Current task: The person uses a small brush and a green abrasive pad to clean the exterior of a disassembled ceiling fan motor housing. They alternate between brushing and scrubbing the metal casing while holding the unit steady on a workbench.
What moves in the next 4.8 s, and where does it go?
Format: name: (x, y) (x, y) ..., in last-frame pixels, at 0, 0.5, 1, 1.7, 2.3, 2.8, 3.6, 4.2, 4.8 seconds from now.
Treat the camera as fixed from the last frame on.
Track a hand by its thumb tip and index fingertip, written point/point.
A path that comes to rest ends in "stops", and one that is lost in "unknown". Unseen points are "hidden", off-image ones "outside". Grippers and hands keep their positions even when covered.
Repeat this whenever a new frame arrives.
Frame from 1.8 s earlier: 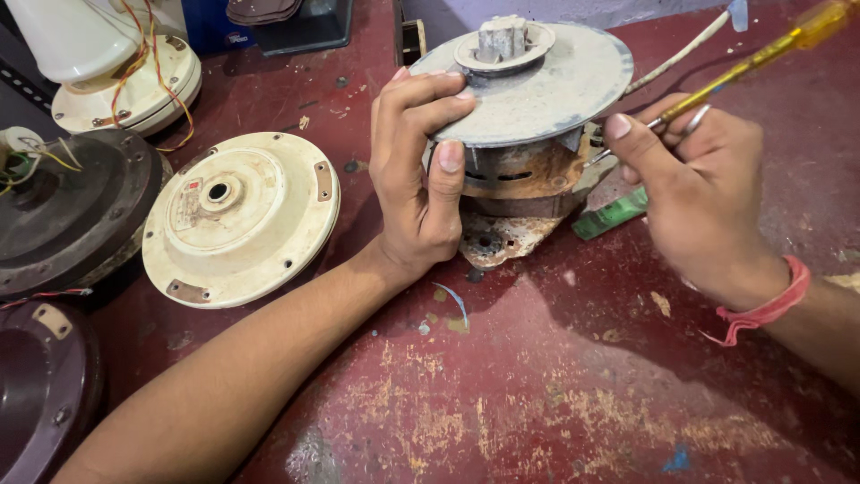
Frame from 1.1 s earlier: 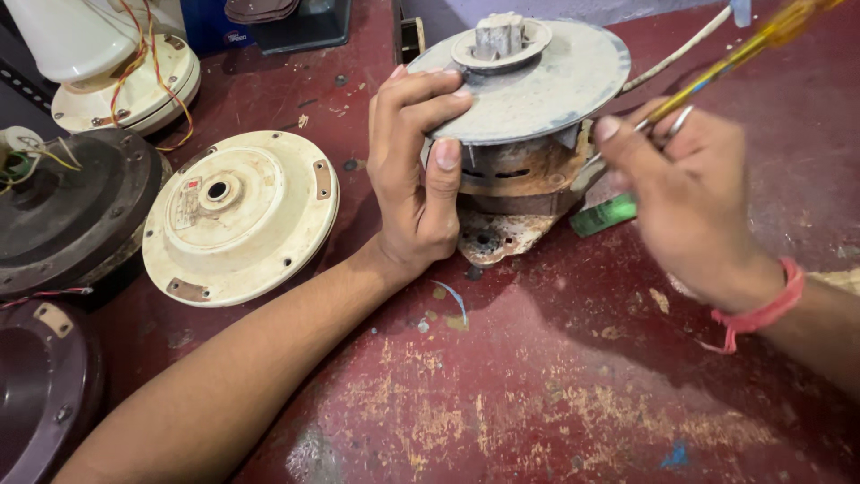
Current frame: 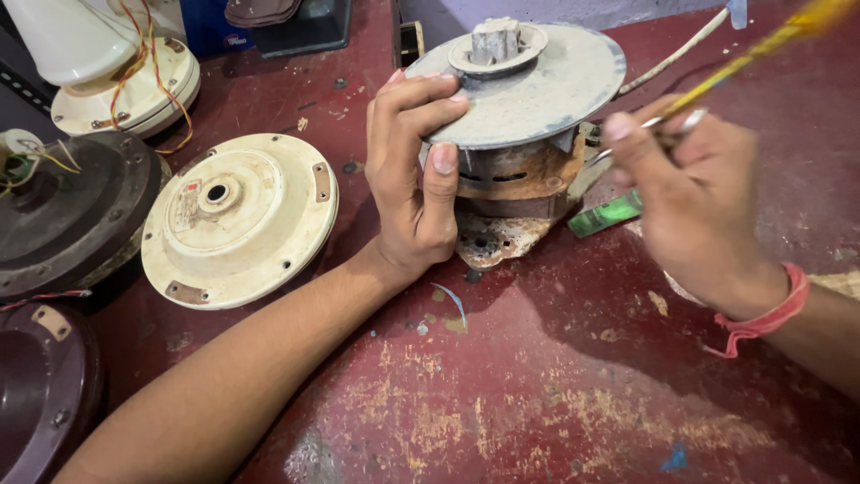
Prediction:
yellow-handled screwdriver: (723, 74) (723, 78) (725, 71) (728, 68) (813, 42) (752, 104) (709, 148) (721, 107) (721, 107)
green abrasive pad: (606, 214) (606, 214) (606, 214) (606, 214) (606, 214) (606, 214) (606, 214) (604, 217) (598, 138)
right hand: (626, 125)/(616, 158) (614, 131)/(606, 160) (610, 122)/(600, 155) (614, 125)/(605, 155) (740, 68)/(720, 100) unknown

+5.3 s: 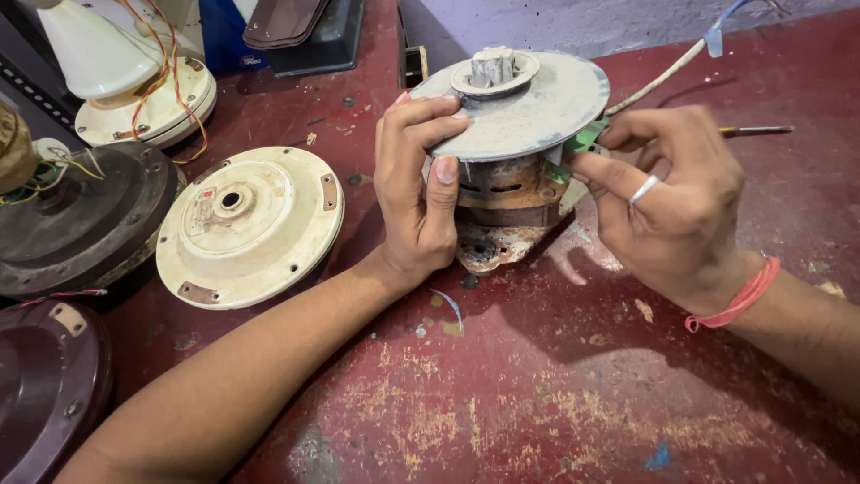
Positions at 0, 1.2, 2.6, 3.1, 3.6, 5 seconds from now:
green abrasive pad: (575, 148) (580, 147) (567, 165) (548, 181) (587, 151) (536, 183)
right hand: (589, 161)/(580, 163) (595, 150)/(581, 157) (595, 159)/(578, 167) (592, 157)/(576, 167) (587, 134)/(572, 152) (567, 187)/(559, 174)

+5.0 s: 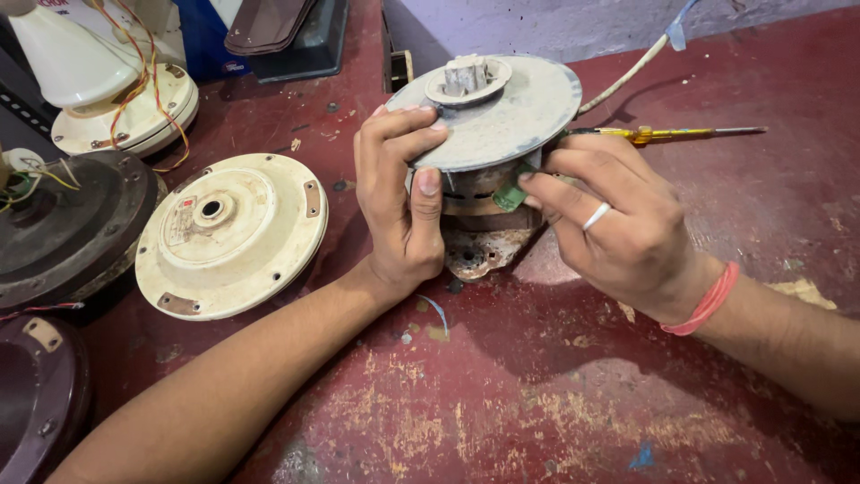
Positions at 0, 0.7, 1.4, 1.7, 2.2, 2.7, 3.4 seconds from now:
green abrasive pad: (513, 190) (526, 172) (533, 168) (526, 179) (568, 137) (590, 116) (600, 113)
left hand: (433, 168)/(442, 127) (471, 160)/(467, 126) (476, 163)/(477, 130) (473, 164)/(476, 131) (469, 165)/(472, 131) (387, 96)/(402, 127) (531, 250)/(583, 206)
right hand: (548, 191)/(540, 180) (551, 169)/(545, 161) (545, 167)/(546, 169) (549, 172)/(554, 176) (543, 144)/(548, 145) (588, 134)/(596, 127) (588, 144)/(587, 124)

